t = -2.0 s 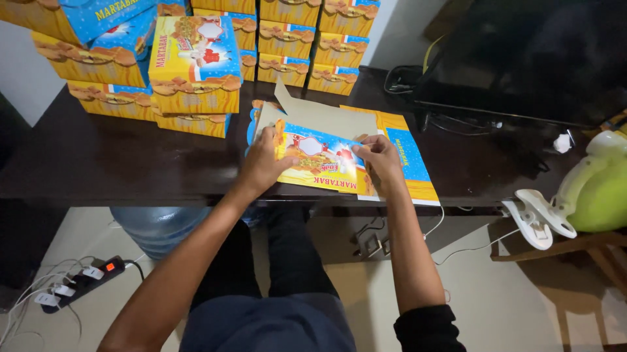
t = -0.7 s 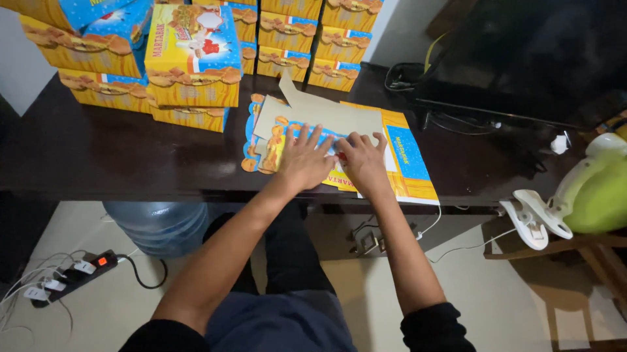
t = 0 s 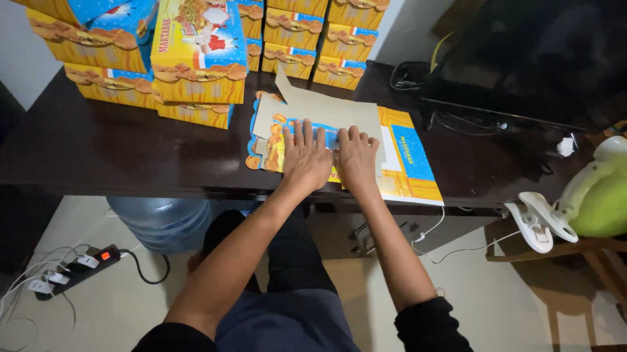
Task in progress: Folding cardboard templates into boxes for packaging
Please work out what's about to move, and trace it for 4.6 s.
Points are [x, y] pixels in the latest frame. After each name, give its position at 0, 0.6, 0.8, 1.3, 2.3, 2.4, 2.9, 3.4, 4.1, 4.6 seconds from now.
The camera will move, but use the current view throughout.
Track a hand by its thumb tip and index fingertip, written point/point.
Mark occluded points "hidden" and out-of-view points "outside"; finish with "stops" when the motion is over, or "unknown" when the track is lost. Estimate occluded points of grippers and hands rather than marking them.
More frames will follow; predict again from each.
yellow and blue Martabak cardboard box template: [323, 132] [319, 138] [319, 134] [336, 154] [347, 139] [347, 140] [357, 130] [360, 108] [354, 138] [345, 159]
left hand: [329, 152]/[321, 130] [306, 144]/[296, 119] [303, 130]/[273, 96] [294, 211]/[284, 191] [314, 174]/[287, 176] [307, 182]/[293, 177] [300, 158]/[287, 159] [310, 126]/[297, 137] [307, 145]/[294, 158] [304, 167]/[296, 159]
right hand: [336, 156]/[342, 140] [334, 144]/[360, 120] [350, 145]/[365, 115] [392, 145]/[397, 122] [381, 182]/[384, 187] [392, 174]/[398, 183] [395, 153]/[395, 157] [394, 146]/[404, 128] [401, 146]/[402, 145] [392, 173]/[389, 160]

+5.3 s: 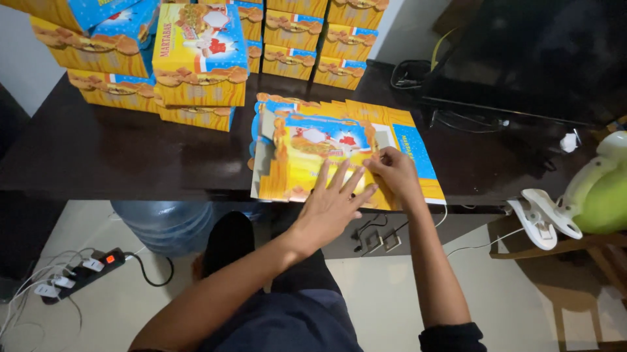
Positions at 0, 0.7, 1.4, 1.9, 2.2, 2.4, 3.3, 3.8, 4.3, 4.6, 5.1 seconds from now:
yellow and blue Martabak cardboard box template: [325, 161] [325, 164] [374, 136] [374, 158] [356, 162] [367, 161] [344, 150] [338, 142] [336, 139] [334, 134] [330, 130]
left hand: [363, 213]/[374, 185] [350, 199]/[365, 185] [371, 167]/[385, 155] [374, 191]/[397, 156] [343, 154]/[382, 136] [353, 96]/[345, 86] [314, 231]/[331, 185] [312, 206]/[328, 180] [319, 202]/[316, 189] [324, 179]/[317, 179] [323, 173]/[321, 138]
right hand: [366, 166]/[373, 161] [386, 154]/[381, 151] [449, 153]/[465, 135] [373, 198]/[420, 199] [334, 219]/[375, 211] [301, 244]/[346, 227] [354, 229]/[350, 209] [359, 215]/[358, 191] [375, 204]/[359, 189] [376, 183]/[366, 176] [356, 170]/[356, 147]

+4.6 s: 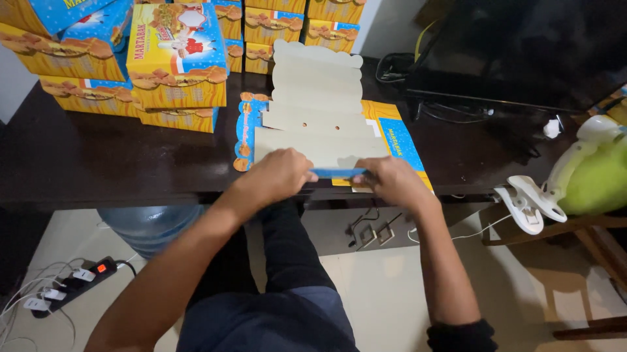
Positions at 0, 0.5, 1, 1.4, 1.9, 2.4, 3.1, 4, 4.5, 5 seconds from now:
yellow and blue Martabak cardboard box template: [319, 132] [316, 128] [314, 127] [311, 126] [313, 127] [315, 127] [314, 128] [334, 158] [342, 168] [342, 143]
left hand: [311, 177]/[305, 178] [310, 171]/[307, 137] [337, 162]/[335, 131] [336, 163]/[332, 131] [320, 166]/[314, 141] [319, 165]/[313, 142] [321, 177]/[317, 138] [300, 191]/[293, 189] [295, 166]/[287, 172] [274, 165]/[300, 148]
right hand: [363, 179]/[353, 172] [343, 167]/[343, 144] [337, 165]/[343, 126] [332, 170]/[337, 130] [340, 153]/[343, 135] [353, 145]/[367, 131] [398, 131]/[384, 137] [387, 160]/[390, 133] [426, 159]/[432, 149] [357, 203]/[351, 182]

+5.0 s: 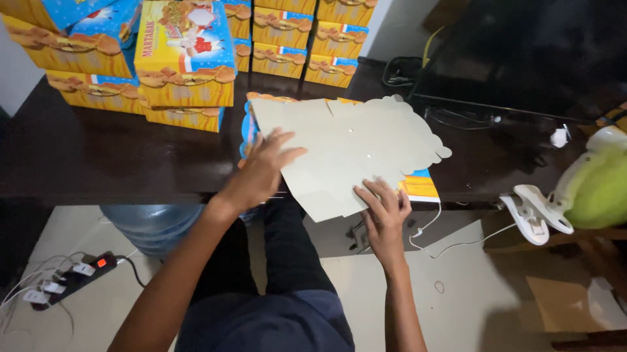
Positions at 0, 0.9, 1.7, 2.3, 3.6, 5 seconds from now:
yellow and blue Martabak cardboard box template: [348, 149] [359, 147] [359, 144] [351, 133] [336, 124] [351, 129]
left hand: [279, 169]/[306, 152] [338, 182]/[357, 168] [310, 149]/[334, 134] [305, 161]/[331, 138] [324, 162]/[328, 147] [312, 139]/[309, 138]
right hand: [362, 210]/[356, 189] [333, 195]/[338, 190] [326, 154]/[325, 160] [318, 152]/[319, 157] [322, 154]/[323, 159] [315, 156]/[331, 130]

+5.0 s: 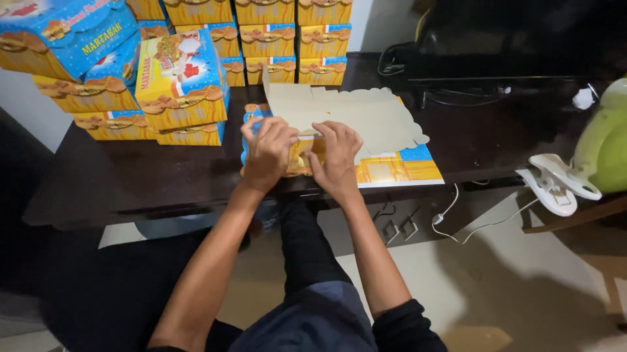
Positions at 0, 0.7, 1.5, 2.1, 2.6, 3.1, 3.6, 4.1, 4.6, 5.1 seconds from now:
yellow and blue Martabak cardboard box template: [335, 122] [330, 124] [332, 125] [328, 123] [320, 120] [316, 118] [301, 99] [295, 103] [296, 109] [290, 109]
left hand: [299, 137]/[297, 137] [300, 143]/[312, 122] [304, 148]/[316, 137] [311, 140]/[316, 137] [313, 140]/[311, 143] [307, 145]/[303, 149] [306, 141]/[308, 145] [303, 138]/[301, 149] [313, 135]/[316, 144] [307, 136]/[313, 136]
right hand: [305, 152]/[314, 126] [340, 160]/[338, 133] [348, 177]/[343, 136] [344, 155]/[339, 151] [332, 151]/[332, 152] [342, 146]/[342, 139] [318, 132]/[311, 135] [326, 129]/[297, 117] [314, 155]/[312, 137] [320, 149]/[317, 152]

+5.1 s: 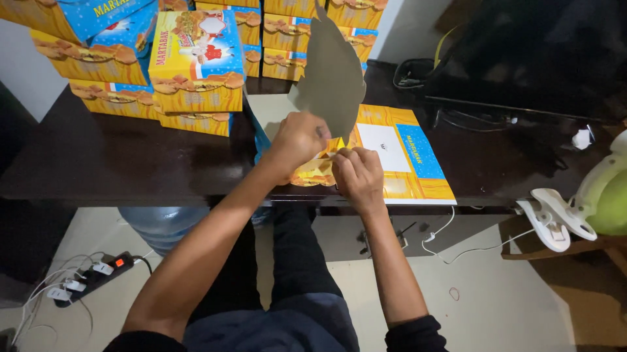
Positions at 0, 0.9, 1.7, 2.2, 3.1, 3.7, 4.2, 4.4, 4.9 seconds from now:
yellow and blue Martabak cardboard box template: [309, 110] [311, 112] [310, 120] [311, 122] [316, 118] [322, 118] [319, 119] stops
left hand: [322, 140]/[327, 140] [334, 138]/[335, 144] [345, 159]/[341, 152] [345, 155]/[345, 146] [358, 154]/[357, 149] [269, 129]/[277, 120] [365, 163]/[362, 128] [333, 142]/[349, 133] [276, 186]/[287, 162]
right hand: [336, 155]/[333, 158] [335, 154]/[335, 157] [356, 155]/[368, 155] [346, 155]/[361, 134] [343, 154]/[375, 119] [372, 144]/[406, 128] [379, 150]/[406, 139] [373, 153]/[394, 138] [328, 166]/[332, 149]

